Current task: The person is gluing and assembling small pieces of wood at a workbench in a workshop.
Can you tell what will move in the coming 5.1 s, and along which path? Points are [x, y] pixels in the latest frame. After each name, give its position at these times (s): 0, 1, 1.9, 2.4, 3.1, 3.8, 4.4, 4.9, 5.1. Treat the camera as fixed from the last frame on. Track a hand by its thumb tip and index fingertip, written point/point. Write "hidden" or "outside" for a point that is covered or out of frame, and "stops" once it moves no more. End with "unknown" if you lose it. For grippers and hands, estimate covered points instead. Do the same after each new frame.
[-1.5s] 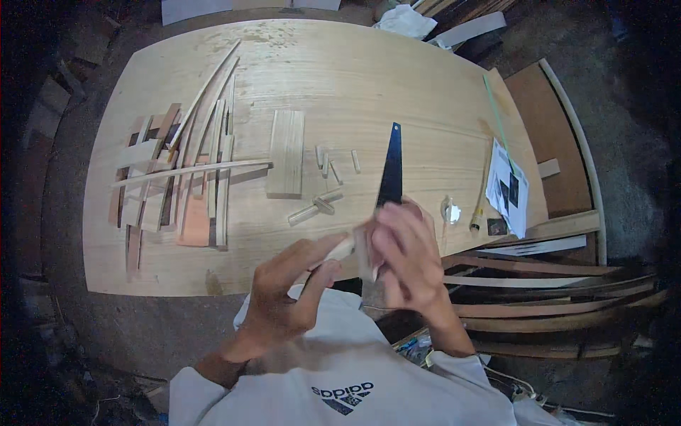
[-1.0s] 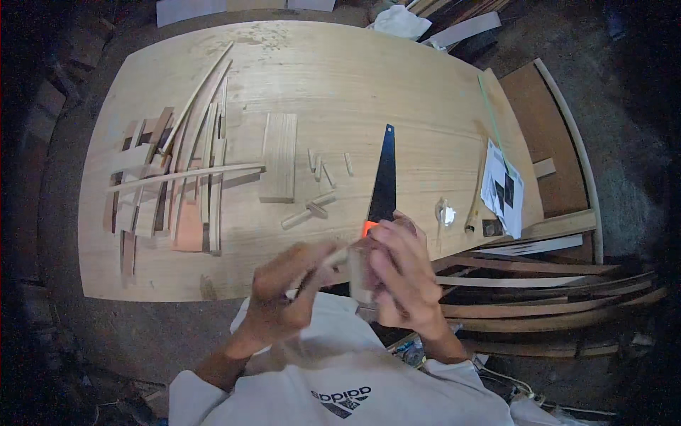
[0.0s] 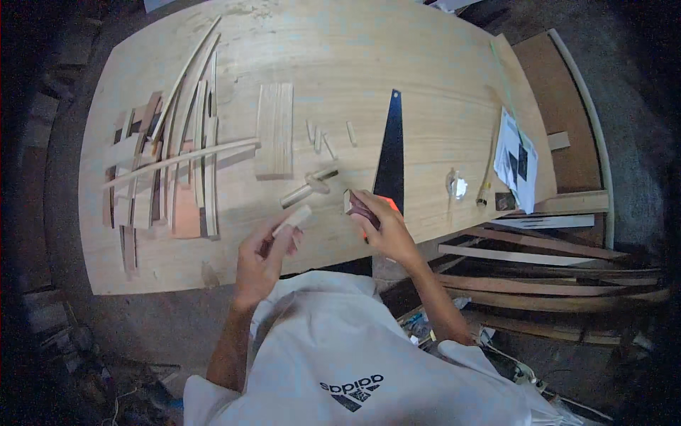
sanding block with maroon sandpaper: [361, 209] [330, 222] stops
short wood piece: [295, 219] [293, 191] [283, 188] [281, 181] [292, 197] [264, 212] stops
short wood piece: [317, 184] [312, 185] [294, 187] [294, 180] [301, 196] [341, 192] [336, 184] stops
left hand: [288, 232]/[293, 216] [298, 199]/[296, 196] [286, 194]/[286, 184] [285, 188]/[285, 175] [296, 202]/[295, 196] [323, 186]/[324, 170] stops
right hand: [357, 218]/[358, 191] [313, 192]/[314, 191] [299, 202]/[304, 192] [301, 198]/[306, 183] [304, 208]/[310, 202] [337, 193]/[342, 188] stops

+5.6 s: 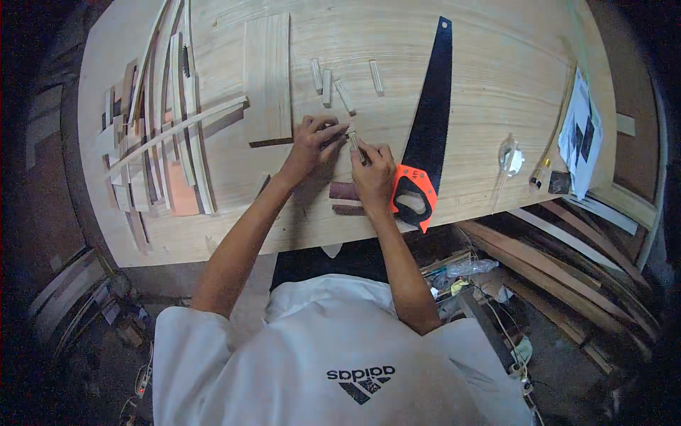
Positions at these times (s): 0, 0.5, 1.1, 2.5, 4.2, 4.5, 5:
short wood piece: [354, 142] [369, 146] [429, 161] [475, 131] [485, 132] stops
thin wooden glue spreader stick: [501, 174] [501, 174] [501, 174] [517, 179] [520, 186] [515, 186] [520, 189]
left hand: [339, 142]/[346, 126] [341, 140]/[338, 117] [434, 173]/[429, 172] [480, 139]/[476, 128] [491, 145]/[489, 130] [487, 146]/[487, 130] [487, 146]/[484, 135]
right hand: [356, 153]/[360, 142] [369, 158]/[380, 151] [470, 210]/[477, 207] [516, 199]/[518, 192] [520, 212]/[523, 200] [517, 210]/[518, 198] [520, 216]/[522, 203]

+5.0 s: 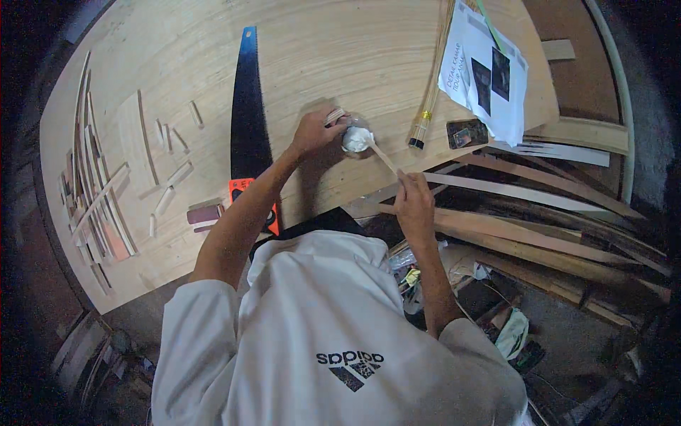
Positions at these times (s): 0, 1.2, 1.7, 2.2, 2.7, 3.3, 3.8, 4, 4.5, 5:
short wood piece: [334, 116] [335, 118] [328, 112] [321, 109] [328, 112] [329, 114] [331, 110] [332, 111] stops
thin wooden glue spreader stick: [385, 159] [380, 162] [389, 159] [366, 147] [372, 145] [388, 133] [393, 113] [373, 130] [376, 134] [381, 133]
clear cup of white glue: [356, 137] [358, 139] [353, 127] [342, 130] [349, 126] [353, 125] [347, 128] stops
left hand: [343, 126]/[340, 116] [345, 129]/[343, 118] [334, 122]/[331, 112] [331, 116]/[325, 109] [334, 122]/[332, 110] [335, 121]/[333, 104] [335, 122]/[335, 104] [335, 122]/[332, 107] [333, 124]/[333, 109] [336, 126]/[337, 112]
right hand: [401, 188]/[399, 173] [403, 185]/[395, 168] [408, 177]/[408, 168] [388, 168]/[382, 152] [399, 174]/[392, 151] [414, 156]/[410, 144] [418, 149]/[415, 131] [412, 156]/[404, 138] [409, 159]/[399, 140] [408, 163]/[397, 138]

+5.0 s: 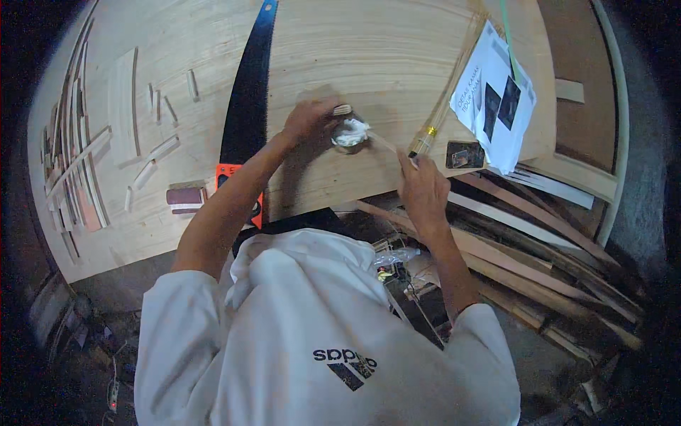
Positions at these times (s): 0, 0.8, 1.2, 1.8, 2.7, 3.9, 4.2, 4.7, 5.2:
thin wooden glue spreader stick: [385, 143] [379, 149] [380, 137] [376, 142] [373, 135] [361, 155] [356, 148] [361, 161] [374, 143]
left hand: [337, 123]/[341, 108] [336, 122]/[339, 110] [339, 123]/[344, 105] [335, 130]/[340, 113] [335, 152]/[340, 116] [340, 149]/[345, 120] [341, 152]/[348, 119] [347, 153]/[352, 125] [338, 149]/[339, 116]
right hand: [404, 176]/[399, 150] [405, 181]/[397, 157] [406, 176]/[401, 147] [400, 176]/[391, 152] [389, 169]/[390, 149] [375, 186]/[372, 163] [365, 178]/[364, 154] [377, 195]/[376, 169] [387, 182]/[386, 154]

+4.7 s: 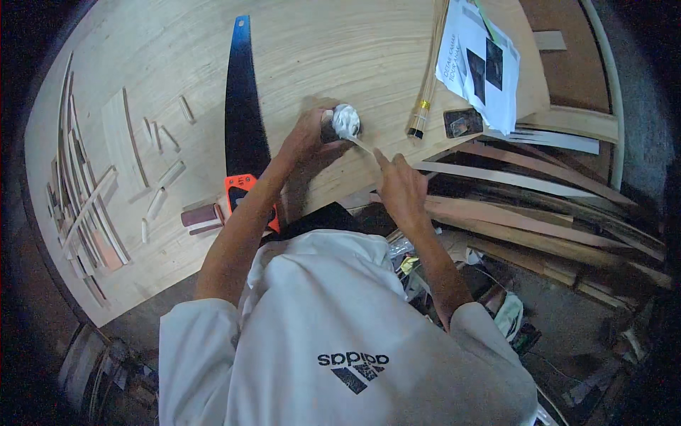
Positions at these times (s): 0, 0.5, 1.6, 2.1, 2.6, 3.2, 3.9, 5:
short wood piece: hidden hidden hidden hidden hidden [286, 122] [153, 248] [139, 301]
thin wooden glue spreader stick: [364, 146] [373, 126] [367, 145] [371, 149] [387, 145] [369, 133] [204, 221] [206, 250]
left hand: [348, 141]/[347, 113] [339, 140]/[333, 108] [339, 140]/[332, 106] [340, 142]/[333, 103] [337, 143]/[329, 106] [289, 126]/[295, 132] [152, 264]/[163, 241] [135, 315]/[147, 295]
right hand: [387, 176]/[380, 151] [393, 161]/[386, 134] [383, 170]/[377, 152] [396, 181]/[388, 159] [403, 176]/[403, 161] [385, 171]/[382, 159] [291, 244]/[247, 222] [279, 276]/[249, 260]

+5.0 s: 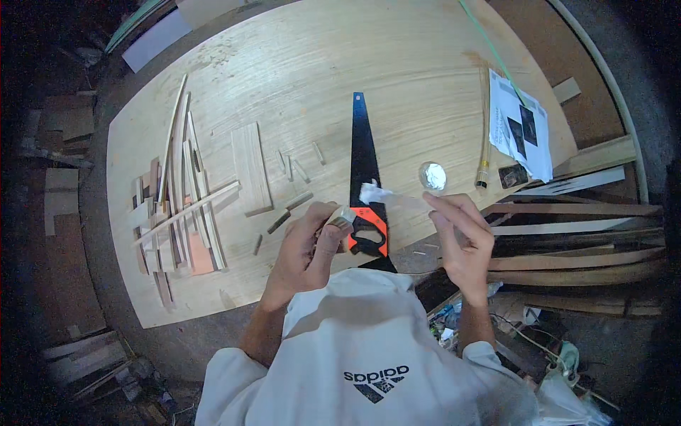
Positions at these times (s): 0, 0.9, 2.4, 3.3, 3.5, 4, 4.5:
short wood piece: [340, 219] [345, 232] [357, 239] [293, 234] [291, 241] hidden hidden
longer wood piece: [278, 222] [278, 222] [278, 222] [278, 222] [278, 222] [275, 216] [286, 207]
thin wooden glue spreader stick: [396, 199] [401, 221] [439, 211] [419, 203] [415, 202] [389, 193] [370, 187]
left hand: [335, 227]/[344, 220] [338, 237]/[352, 237] [348, 243]/[361, 229] [294, 239]/[288, 233] [289, 245]/[282, 239] [285, 220]/[278, 212] [295, 202]/[299, 196]
right hand: [436, 217]/[429, 197] [435, 229]/[433, 215] [452, 222]/[454, 213] [430, 223]/[430, 211] [425, 221]/[426, 209] [404, 223]/[402, 210] [394, 218]/[390, 201]

